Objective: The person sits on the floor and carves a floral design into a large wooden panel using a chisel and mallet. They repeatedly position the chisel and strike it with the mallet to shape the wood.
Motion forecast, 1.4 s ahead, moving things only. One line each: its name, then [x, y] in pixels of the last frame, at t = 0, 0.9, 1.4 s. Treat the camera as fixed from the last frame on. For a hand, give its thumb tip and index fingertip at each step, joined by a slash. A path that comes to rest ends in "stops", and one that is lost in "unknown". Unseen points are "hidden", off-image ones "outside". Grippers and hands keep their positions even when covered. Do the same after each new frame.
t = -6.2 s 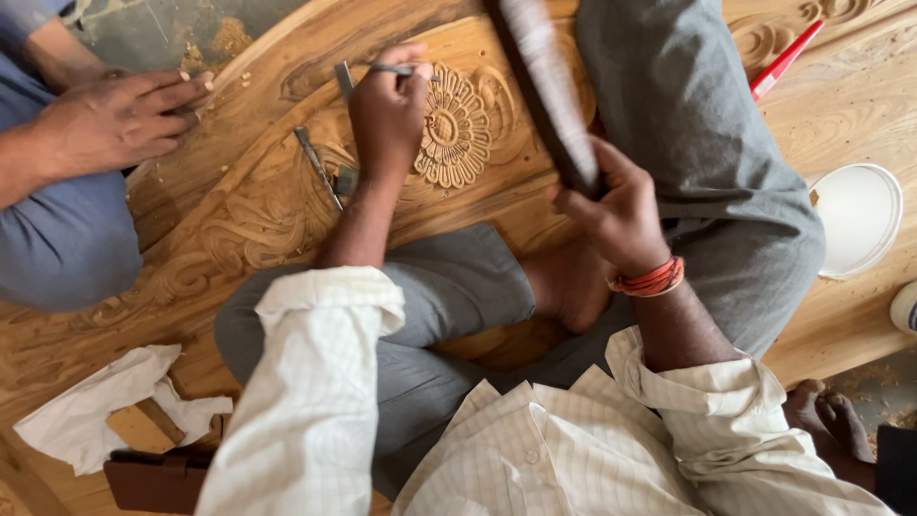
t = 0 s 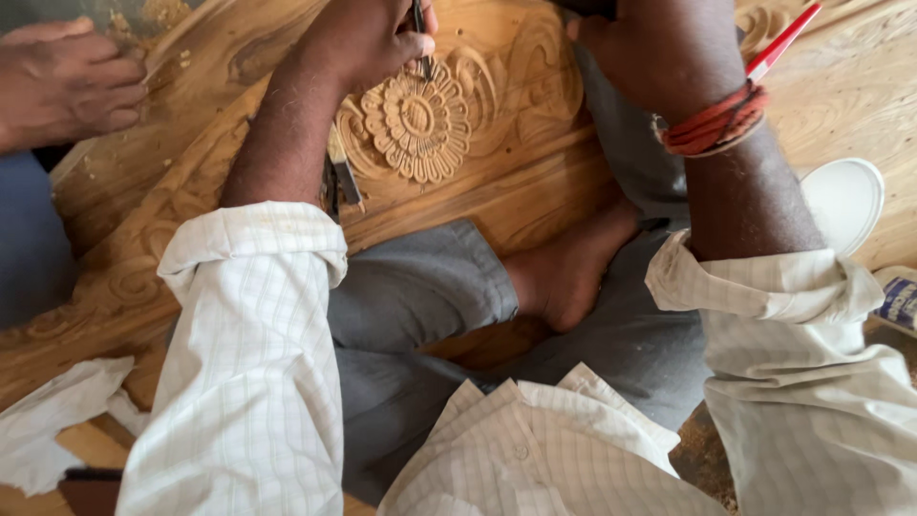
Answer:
thin metal carving chisel: [421, 36] [373, 117] [361, 130]
dark wooden bar mallet: hidden [580, 94] [364, 105]
left hand: [432, 39]/[424, 27] [389, 103]/[380, 86] [398, 99]/[401, 103]

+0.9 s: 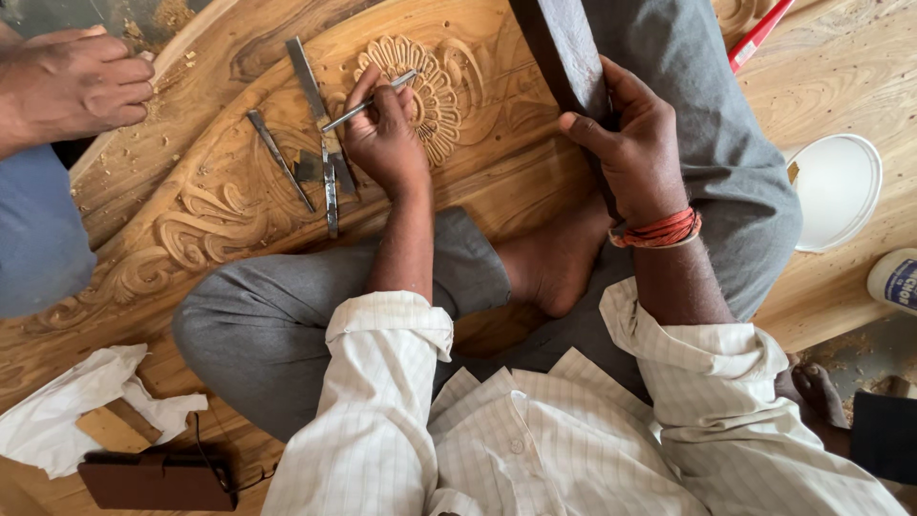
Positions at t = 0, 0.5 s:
thin metal carving chisel: [370, 100] [358, 114]
dark wooden bar mallet: [567, 69] [352, 80]
left hand: [385, 87]/[376, 70] [393, 82]/[396, 87]
right hand: [562, 121]/[585, 57] [417, 79]/[374, 36]

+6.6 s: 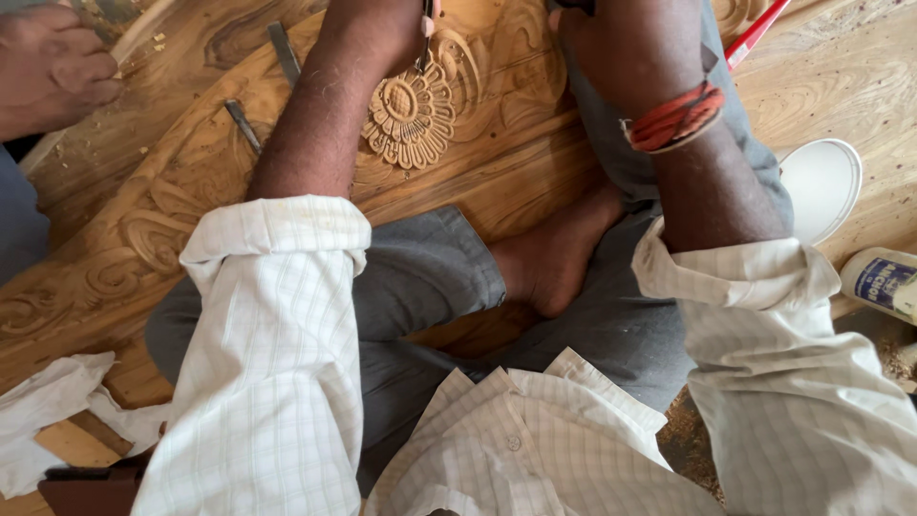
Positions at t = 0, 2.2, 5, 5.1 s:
thin metal carving chisel: [427, 29] [374, 36] [423, 51] [426, 52]
left hand: [410, 15]/[413, 7] [384, 39]/[366, 24] [411, 40]/[407, 48] [412, 43]/[406, 48]

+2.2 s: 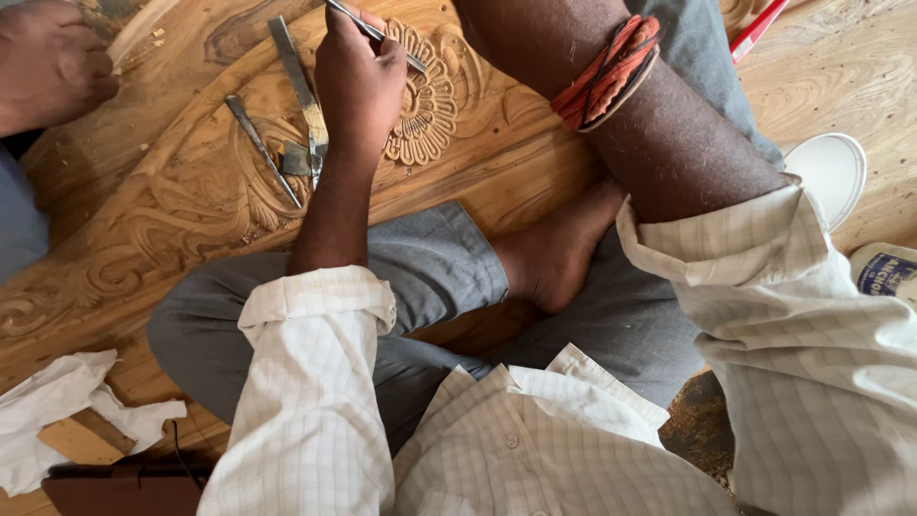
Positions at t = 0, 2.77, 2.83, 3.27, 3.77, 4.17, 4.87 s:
thin metal carving chisel: [375, 34] [423, 50] [426, 50] [435, 50] [444, 53] [450, 53] [395, 66]
dark wooden bar mallet: hidden hidden hidden hidden [585, 41] [587, 56] [593, 100]
left hand: [386, 37]/[367, 22] [412, 39]/[408, 46] [413, 41]/[407, 47] [418, 30]/[413, 28] [446, 27]/[451, 28] [451, 34]/[462, 33] [400, 62]/[387, 54]

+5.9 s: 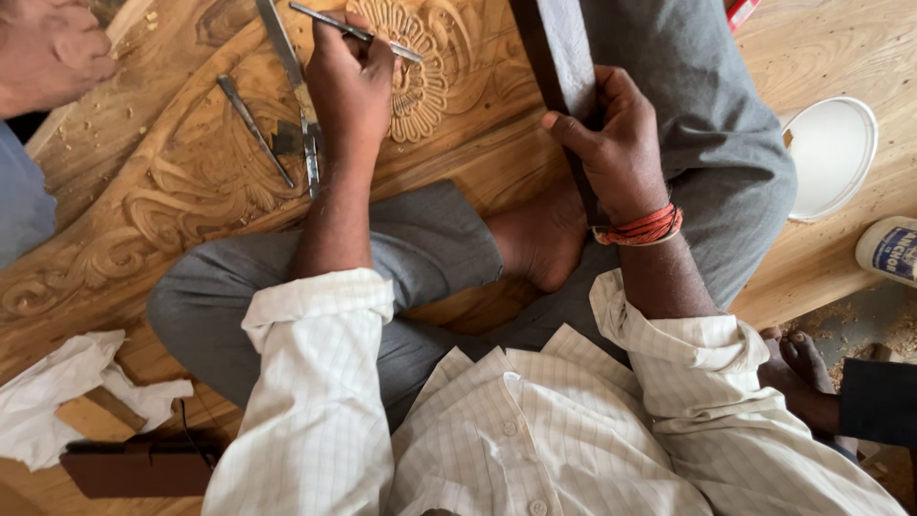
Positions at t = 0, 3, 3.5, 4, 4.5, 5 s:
thin metal carving chisel: [357, 33] [421, 33] [421, 41] [431, 39] [441, 38] [459, 20]
dark wooden bar mallet: [563, 72] hidden hidden [589, 21] [583, 38] [575, 56]
left hand: [380, 30]/[364, 19] [391, 12]/[394, 17] [401, 18]/[396, 19] unknown

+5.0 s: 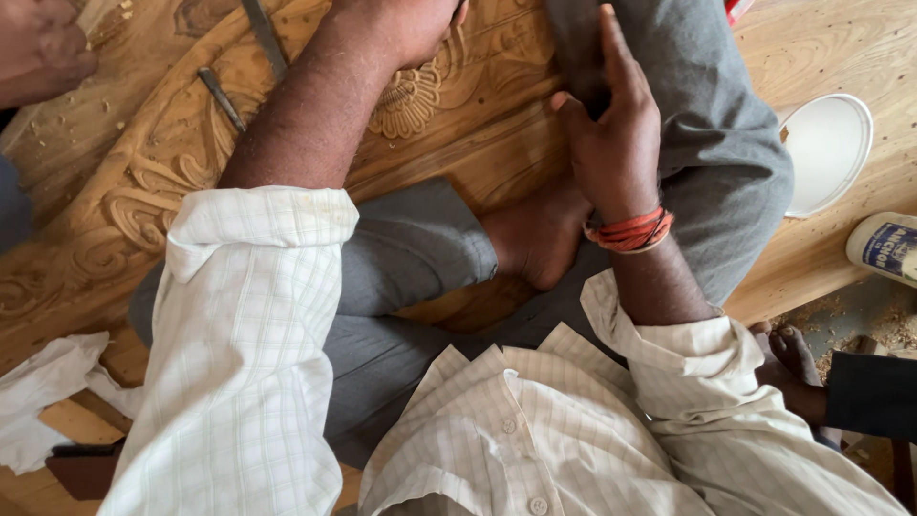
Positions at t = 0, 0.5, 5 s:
thin metal carving chisel: [458, 11] [421, 30] hidden
dark wooden bar mallet: [579, 50] [597, 70] [594, 85]
left hand: [437, 24]/[450, 13] [412, 23]/[417, 22] unknown
right hand: [556, 100]/[606, 8] [572, 116]/[624, 26] [563, 130]/[614, 50]

